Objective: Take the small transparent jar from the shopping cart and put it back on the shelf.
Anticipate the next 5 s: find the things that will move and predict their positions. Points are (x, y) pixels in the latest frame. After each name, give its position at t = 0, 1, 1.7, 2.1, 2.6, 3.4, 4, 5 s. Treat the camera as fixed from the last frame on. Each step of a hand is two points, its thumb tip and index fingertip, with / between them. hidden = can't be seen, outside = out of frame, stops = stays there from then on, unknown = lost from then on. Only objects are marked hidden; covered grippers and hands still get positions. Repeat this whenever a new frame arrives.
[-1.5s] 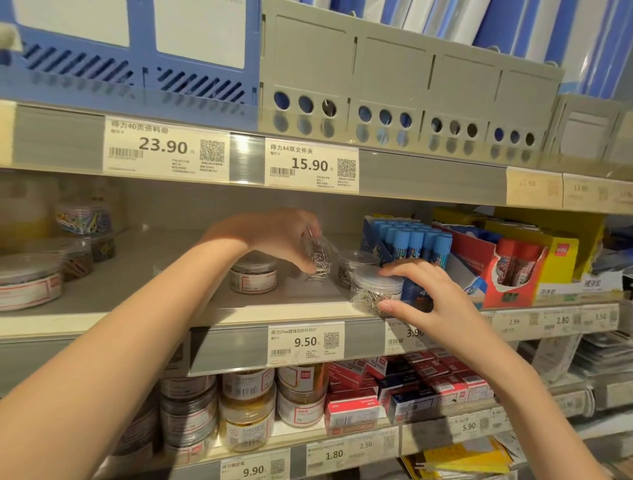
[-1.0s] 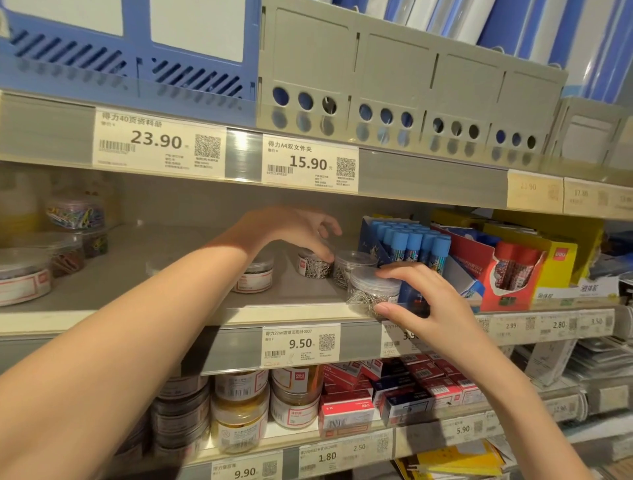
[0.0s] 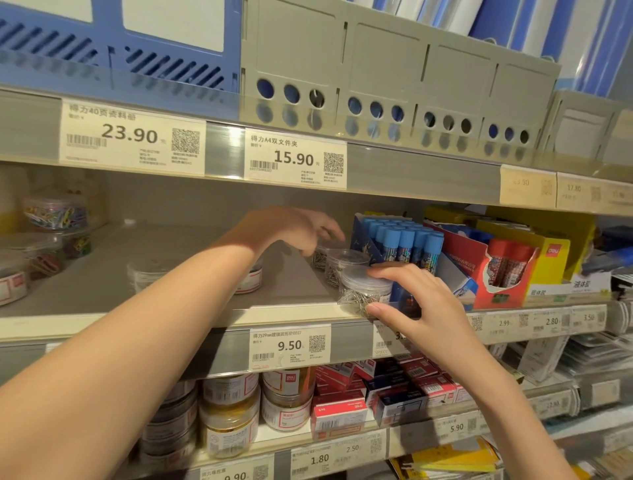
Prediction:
small clear jar of silver paper clips: (150, 276) (150, 276) (143, 280) (180, 275) (252, 233) (336, 232) stops
small clear jar with red-and-white label: (247, 277) (247, 277) (240, 274) (247, 276) (247, 276) (247, 276) (247, 276) (311, 247)
left hand: (300, 249)/(344, 237) (223, 269)/(235, 241) (175, 274)/(185, 256) (205, 283)/(211, 248) (263, 245)/(266, 217) (353, 236)/(345, 212) (319, 246)/(318, 219) (316, 258)/(323, 231)
right hand: (368, 304)/(363, 272) (275, 280)/(273, 248) (229, 275)/(222, 249) (262, 266)/(256, 233) (357, 280)/(350, 265) (372, 297)/(357, 271) (364, 295)/(360, 272) (363, 300)/(365, 272)

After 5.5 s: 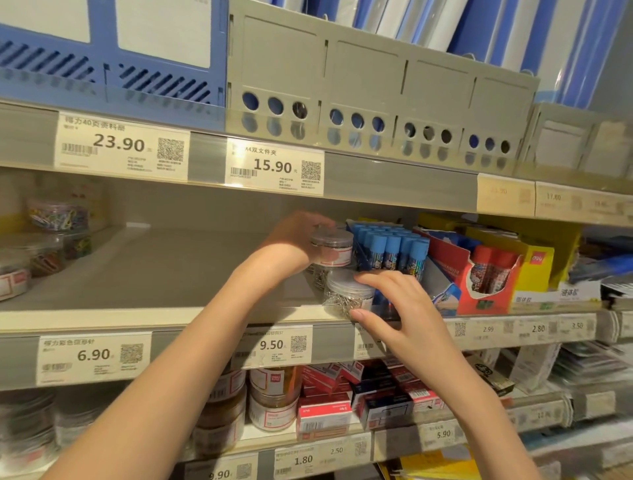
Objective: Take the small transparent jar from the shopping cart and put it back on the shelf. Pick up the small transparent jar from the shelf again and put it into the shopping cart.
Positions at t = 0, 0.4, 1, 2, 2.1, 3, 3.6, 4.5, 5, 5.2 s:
left hand: (335, 256)/(334, 225) (344, 257)/(336, 226) (341, 258)/(331, 213) outside/(363, 460) outside outside outside outside outside outside
right hand: (352, 309)/(349, 276) (352, 308)/(349, 274) (352, 308)/(350, 274) outside/(407, 449) outside outside outside outside outside outside

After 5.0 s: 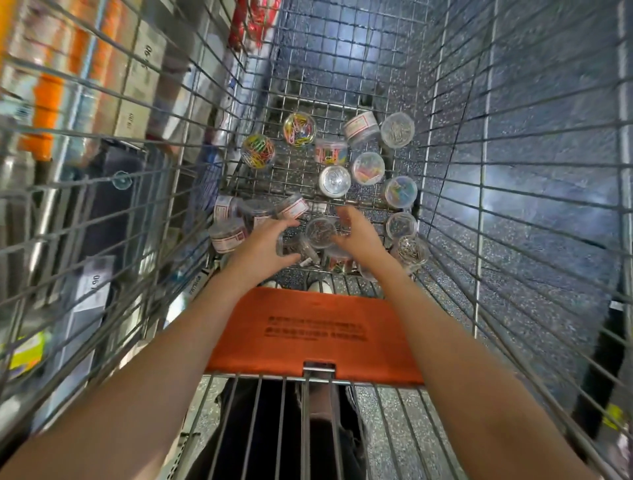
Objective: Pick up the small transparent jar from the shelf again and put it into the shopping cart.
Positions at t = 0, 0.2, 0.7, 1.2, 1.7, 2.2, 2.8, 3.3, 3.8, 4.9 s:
small clear labelled jar of metal clips: (371, 263) (371, 262) (371, 262) (360, 248) (322, 234) (317, 237) (295, 232) (278, 241) (280, 243) (291, 240)
left hand: (302, 254)/(300, 219) (307, 257)/(307, 222) (309, 264)/(310, 226) (308, 265)/(309, 228) (308, 256)/(302, 211) (310, 260)/(309, 217) (312, 250)/(293, 211) (295, 258)/(277, 226) (305, 254)/(292, 228) (310, 260)/(289, 223)
right hand: (333, 238)/(336, 210) (359, 253)/(360, 231) (367, 277)/(364, 238) (355, 257)/(360, 228) (317, 246)/(323, 214) (320, 254)/(314, 215) (311, 251)/(316, 221) (314, 250)/(314, 215) (316, 249)/(317, 214) (301, 232)/(309, 206)

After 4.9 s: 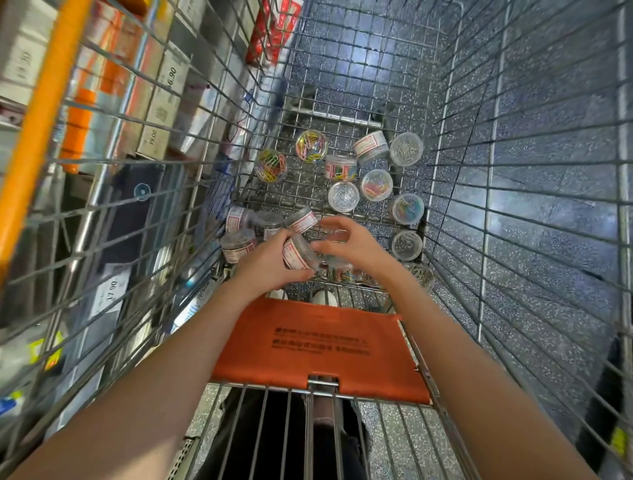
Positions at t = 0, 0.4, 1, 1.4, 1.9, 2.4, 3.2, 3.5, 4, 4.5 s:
small clear labelled jar of metal clips: (300, 253) (296, 251) (291, 252) (291, 249) (308, 195) hidden hidden hidden hidden hidden
small clear jar of shiny silver clips: (343, 197) (342, 197) (339, 201) (340, 211) (392, 183) hidden hidden hidden hidden hidden
left hand: (317, 274)/(298, 236) (311, 266)/(291, 233) (307, 269)/(287, 235) (309, 271)/(288, 234) (327, 253)/(300, 173) unknown
right hand: (310, 246)/(319, 221) (332, 209)/(353, 177) (327, 212)/(354, 185) (329, 227)/(348, 191) (369, 223)/(398, 146) unknown

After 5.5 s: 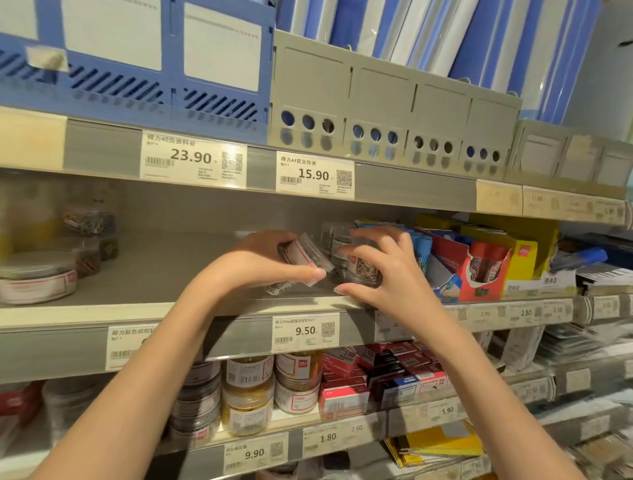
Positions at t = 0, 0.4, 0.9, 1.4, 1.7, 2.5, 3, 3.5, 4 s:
small clear jar of metal clips: (280, 284) (289, 285) (284, 270) (267, 279) (271, 274) (306, 255) stops
small clear labelled jar of metal clips: (306, 258) (324, 264) (321, 273) (320, 283) (320, 284) (320, 284) (320, 284) (322, 280) (314, 271)
left hand: (335, 278)/(312, 249) (340, 287)/(332, 255) (312, 293)/(310, 254) (286, 300)/(294, 254) (282, 290)/(285, 249) (295, 264)/(306, 240) (319, 262)/(325, 251) (322, 287)/(326, 266) (317, 280)/(318, 250)
right hand: (334, 286)/(341, 250) (327, 288)/(335, 243) (321, 290)/(319, 241) (326, 285)/(317, 251) (354, 281)/(361, 234) (365, 280)/(370, 246) stops

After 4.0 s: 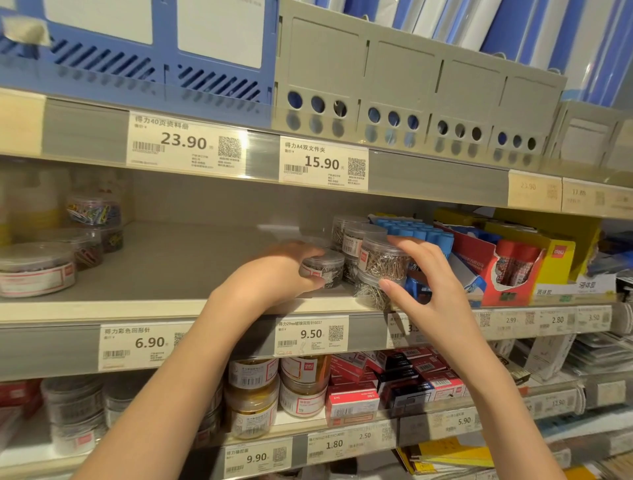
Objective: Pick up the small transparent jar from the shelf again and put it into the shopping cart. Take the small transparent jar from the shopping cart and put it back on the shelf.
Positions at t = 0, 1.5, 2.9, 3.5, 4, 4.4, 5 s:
left hand: (326, 278)/(328, 246) (405, 399)/(414, 348) outside outside outside outside outside
right hand: (379, 280)/(386, 241) (430, 415)/(439, 342) outside outside outside outside outside

